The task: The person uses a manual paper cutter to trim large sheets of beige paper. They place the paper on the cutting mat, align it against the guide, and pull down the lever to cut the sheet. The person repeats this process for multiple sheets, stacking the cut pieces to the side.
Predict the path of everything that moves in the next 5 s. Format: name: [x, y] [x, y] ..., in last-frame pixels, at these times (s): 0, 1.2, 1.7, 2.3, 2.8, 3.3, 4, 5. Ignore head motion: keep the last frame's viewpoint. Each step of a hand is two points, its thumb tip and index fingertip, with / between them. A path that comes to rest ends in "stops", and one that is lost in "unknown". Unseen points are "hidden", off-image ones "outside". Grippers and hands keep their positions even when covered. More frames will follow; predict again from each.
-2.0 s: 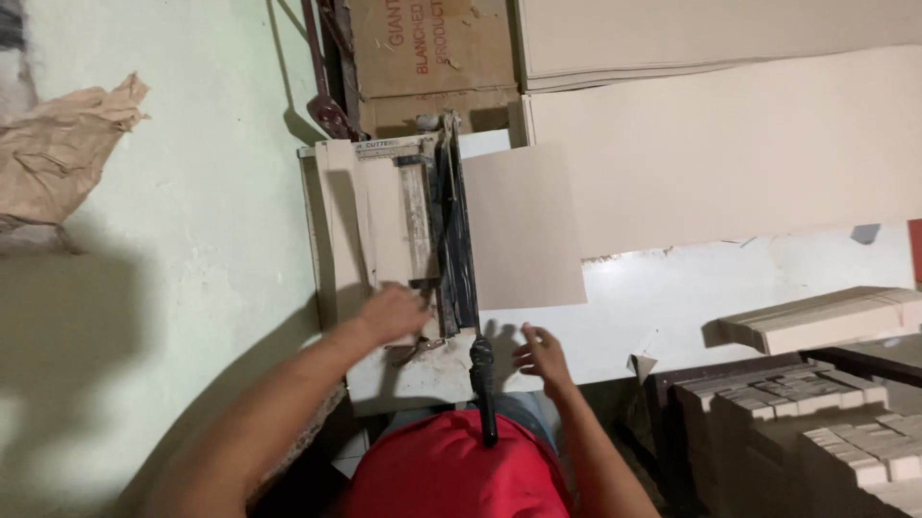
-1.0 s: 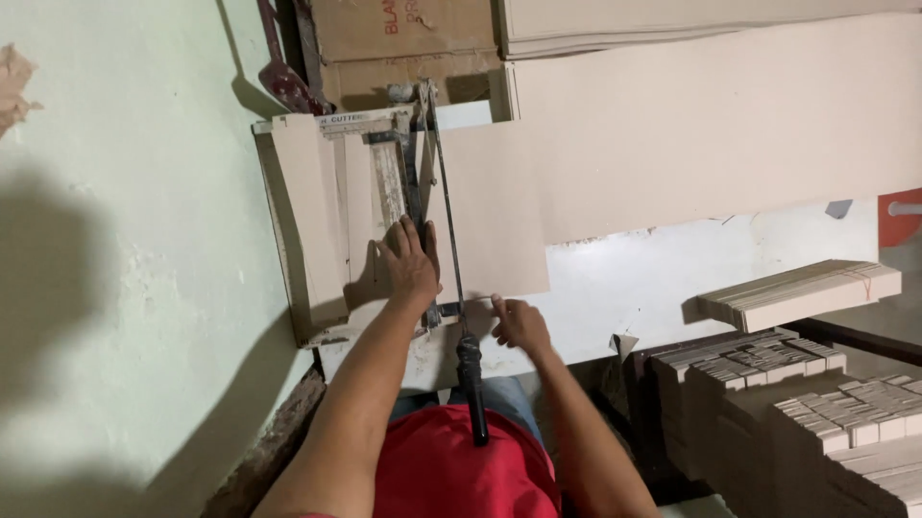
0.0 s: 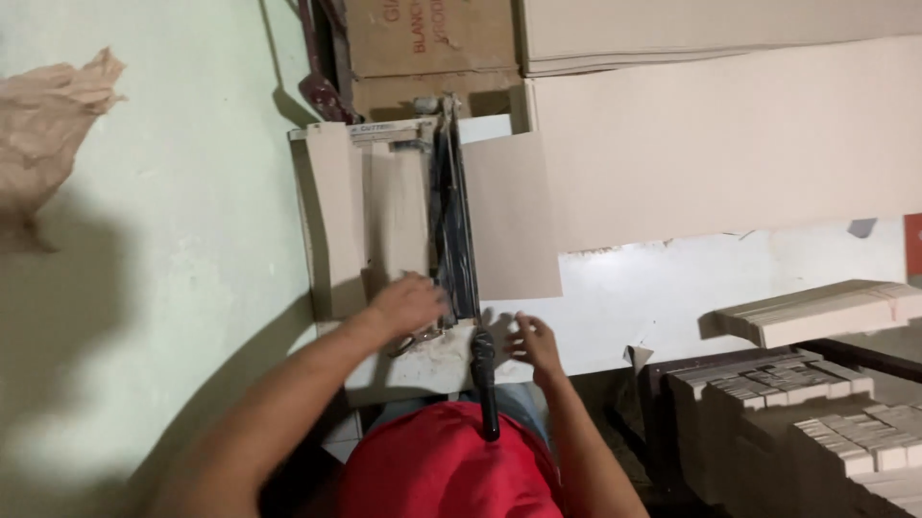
paper cutter lever with black handle: [477, 317] [477, 304] [470, 271] [479, 304] stops
short beige paper sheet: [511, 217] [490, 220] [499, 225] [499, 225] [496, 223] [493, 244] [477, 220] [487, 213]
narrow beige paper strip: hidden hidden [452, 216] [454, 223] [380, 221] hidden hidden hidden
left hand: [430, 300]/[428, 312] [455, 285]/[439, 232] [455, 284]/[448, 226] [471, 248]/[478, 247] [370, 280]/[373, 283] [385, 280]/[385, 281] [460, 287]/[449, 225] [445, 312]/[441, 315]
right hand: [515, 313]/[516, 320] [472, 341]/[488, 315] [476, 361]/[486, 324] [494, 334]/[496, 308] [502, 297]/[535, 260] [528, 289]/[531, 276] [494, 314]/[516, 282] [486, 283]/[519, 253]

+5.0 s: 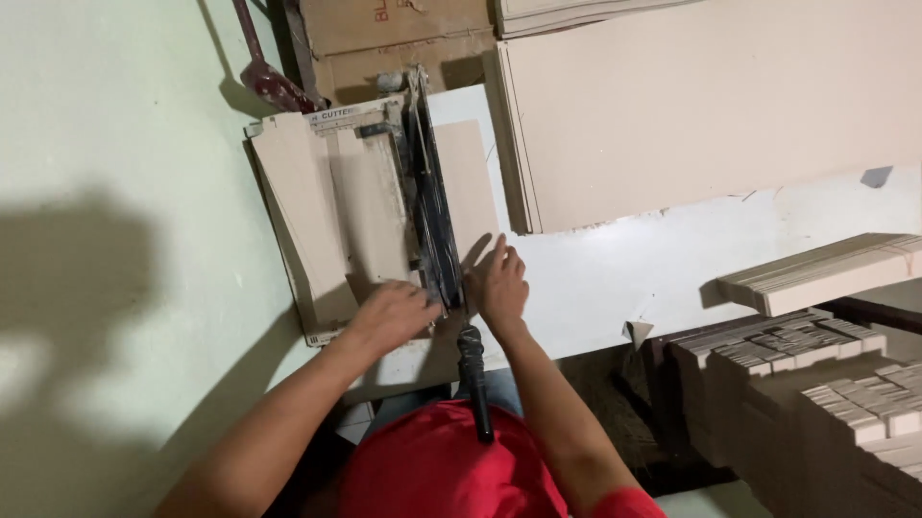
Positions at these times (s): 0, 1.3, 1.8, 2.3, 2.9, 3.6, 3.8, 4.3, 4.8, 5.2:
paper cutter lever with black handle: [464, 302] [458, 276] [464, 301] [465, 301] [465, 301] [465, 301] [459, 294] [457, 272] [465, 307] [465, 307]
short beige paper sheet: [467, 199] [449, 204] [469, 205] [464, 187] [434, 210] [427, 202] [429, 200] [430, 197] [429, 217] [345, 262]
narrow beige paper strip: hidden hidden [431, 204] [322, 221] hidden hidden hidden hidden hidden hidden
left hand: [428, 310]/[424, 313] [438, 281]/[428, 213] [458, 291]/[456, 263] [371, 311]/[383, 305] [337, 249]/[287, 208] [433, 278]/[422, 219] [428, 285]/[423, 215] [440, 276]/[429, 215] [438, 292]/[431, 295] [365, 293]/[367, 293]
right hand: [471, 274]/[504, 239] [449, 360]/[473, 314] [461, 338]/[477, 316] [485, 252]/[493, 244] [466, 237]/[466, 234] [460, 250]/[458, 234] [450, 349]/[479, 298] [456, 369]/[479, 320] [510, 367]/[525, 323] [567, 354]/[581, 332]

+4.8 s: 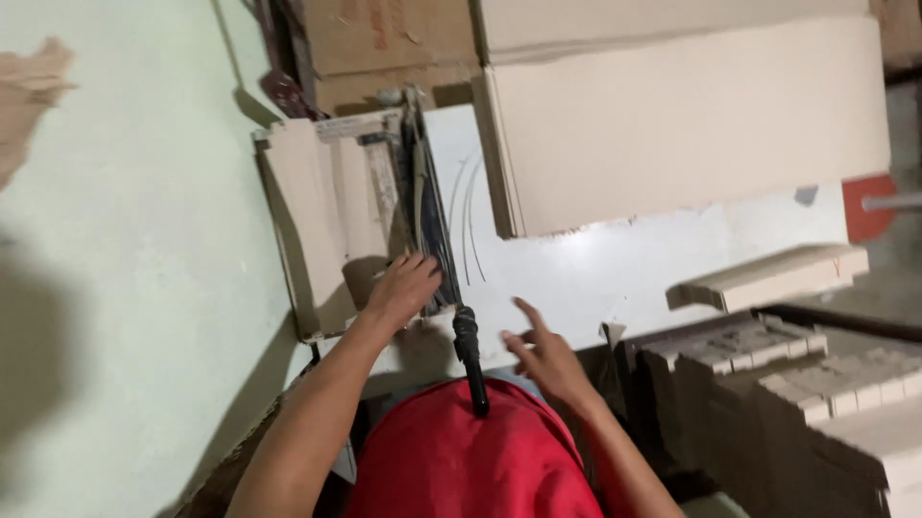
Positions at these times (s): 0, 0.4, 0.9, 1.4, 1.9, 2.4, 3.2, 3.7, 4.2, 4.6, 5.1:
short beige paper sheet: [425, 209] [356, 233] [312, 204] hidden hidden hidden hidden hidden hidden hidden hidden
long beige paper sheet: [689, 127] [689, 127] [689, 127] [689, 127] [689, 127] [689, 127] [708, 118] [720, 123] [682, 147] stops
left hand: [432, 281]/[425, 283] [373, 263]/[374, 264] [277, 167]/[241, 161] [336, 235]/[281, 207] [346, 249]/[290, 229] [536, 245]/[531, 217] [557, 308]/[549, 277] [544, 275]/[539, 248] [375, 329]/[379, 327] [359, 346]/[340, 338] [349, 333]/[342, 325]
right hand: [502, 335]/[514, 300] [551, 333]/[563, 317] [573, 360]/[580, 352] [568, 365]/[576, 356] [559, 404]/[564, 393] [576, 280]/[579, 277] [609, 208]/[602, 222] [617, 203]/[619, 216] [509, 287]/[510, 283] [449, 319]/[461, 292] [448, 326]/[454, 296]

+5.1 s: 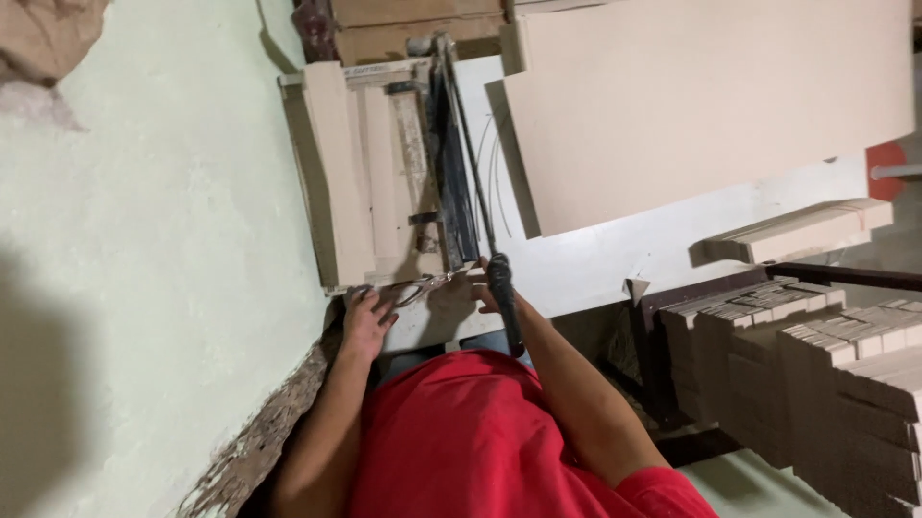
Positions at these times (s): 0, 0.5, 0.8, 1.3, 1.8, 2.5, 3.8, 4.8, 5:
long beige paper sheet: [713, 104] [713, 104] [715, 104] [714, 111] [691, 134] [697, 124] [692, 151] [662, 126] [659, 120]
left hand: [377, 294]/[367, 288] [380, 294]/[357, 297] [388, 301]/[369, 301] [395, 304]/[386, 302] [401, 306]/[390, 303] [406, 304]/[394, 302] [408, 307]/[401, 303] [451, 239]/[452, 229] [456, 218]/[446, 188]
right hand: [474, 288]/[477, 260] [558, 247]/[574, 247] [582, 221]/[596, 228] [575, 227]/[581, 234] [574, 242]/[576, 247] [586, 229]/[590, 228] [596, 253]/[603, 265] [536, 225]/[539, 230] [536, 226]/[538, 232]

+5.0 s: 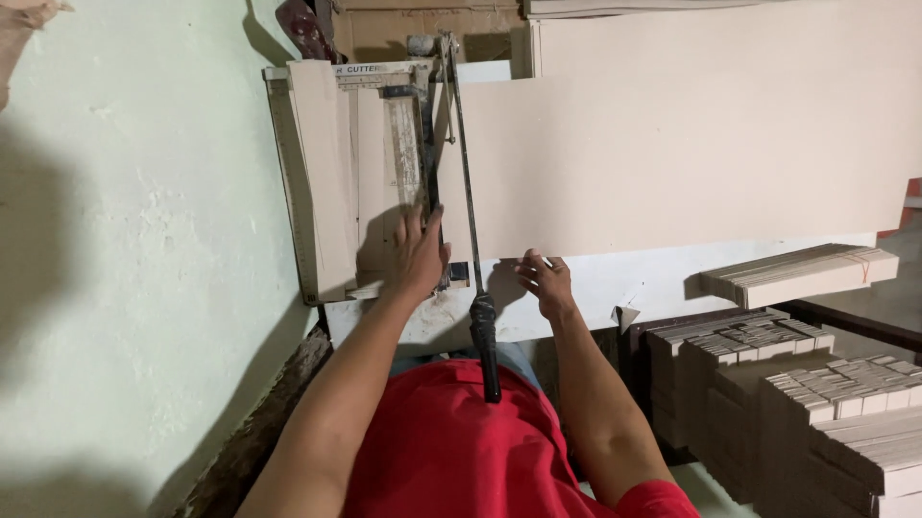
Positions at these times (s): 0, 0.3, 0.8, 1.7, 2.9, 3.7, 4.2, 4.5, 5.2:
paper cutter lever with black handle: [477, 266] [477, 266] [477, 266] [464, 222] [474, 269] [474, 269] [469, 241] [474, 267] [474, 267]
long beige paper sheet: [674, 158] [667, 156] [665, 150] [667, 146] [692, 170] [680, 153] [690, 163] [690, 163] [681, 178]
narrow beige paper strip: hidden hidden hidden [447, 157] [373, 172] [375, 179] [375, 179] [375, 179] hidden
narrow beige paper strip: hidden hidden hidden hidden hidden hidden [448, 172] [448, 189] [372, 174]
left hand: [446, 242]/[438, 208] [451, 237]/[447, 184] [446, 240]/[442, 180] [441, 241]/[443, 181] [398, 233]/[404, 219] [448, 247]/[441, 187] [453, 248]/[446, 190] [468, 246]/[460, 241] [399, 236]/[405, 222]
right hand: [531, 249]/[533, 252] [528, 249]/[528, 252] [529, 247]/[525, 253] [469, 329]/[483, 289] [575, 254]/[575, 265] [482, 295]/[497, 268] [466, 332]/[485, 289] [511, 295]/[509, 285] [556, 260]/[559, 268]

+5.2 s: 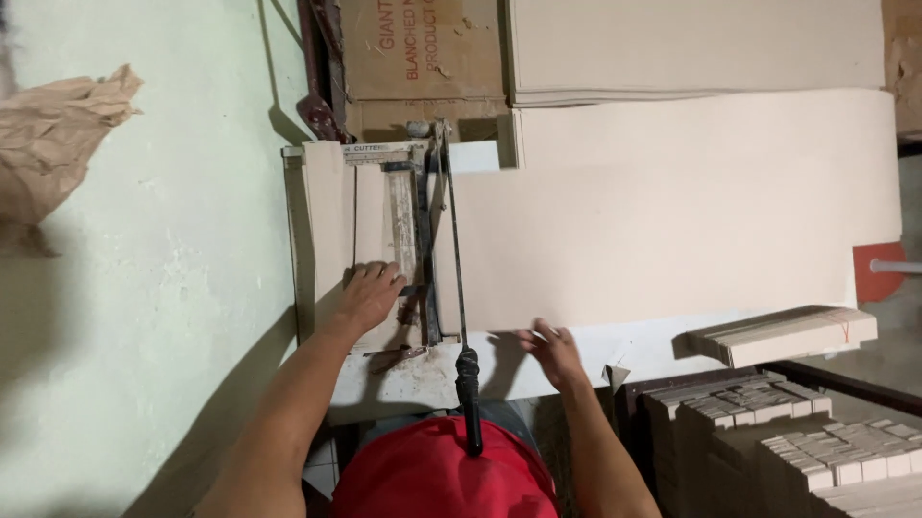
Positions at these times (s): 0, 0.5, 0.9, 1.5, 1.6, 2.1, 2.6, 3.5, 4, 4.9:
paper cutter lever with black handle: [462, 324] [462, 324] [460, 300] [468, 321] [467, 321] [467, 321] [467, 321] [457, 281] [467, 321] [467, 321]
long beige paper sheet: [645, 242] [647, 231] [643, 226] [652, 234] [652, 234] [660, 243] [634, 231] [636, 232] [636, 232] [627, 238]
narrow beige paper strip: hidden hidden hidden [444, 246] [442, 248] [376, 235] [372, 242] [372, 242] [372, 242] hidden
narrow beige paper strip: hidden hidden hidden hidden hidden hidden hidden [440, 235] [442, 250] [373, 238]
left hand: [394, 294]/[400, 281] [447, 306]/[426, 264] [443, 307]/[437, 255] [447, 303]/[454, 287] [448, 305]/[447, 307] [396, 305]/[400, 286] [446, 305]/[436, 252] [443, 306]/[441, 249] [465, 311]/[459, 310] [445, 304]/[438, 257]
right hand: [541, 317]/[546, 325] [525, 311]/[524, 325] [455, 395]/[471, 344] [472, 372]/[492, 338] [502, 345]/[506, 333] [570, 318]/[573, 332] [533, 311]/[529, 319] [460, 378]/[473, 343] [485, 349]/[490, 334] [529, 313]/[528, 318]

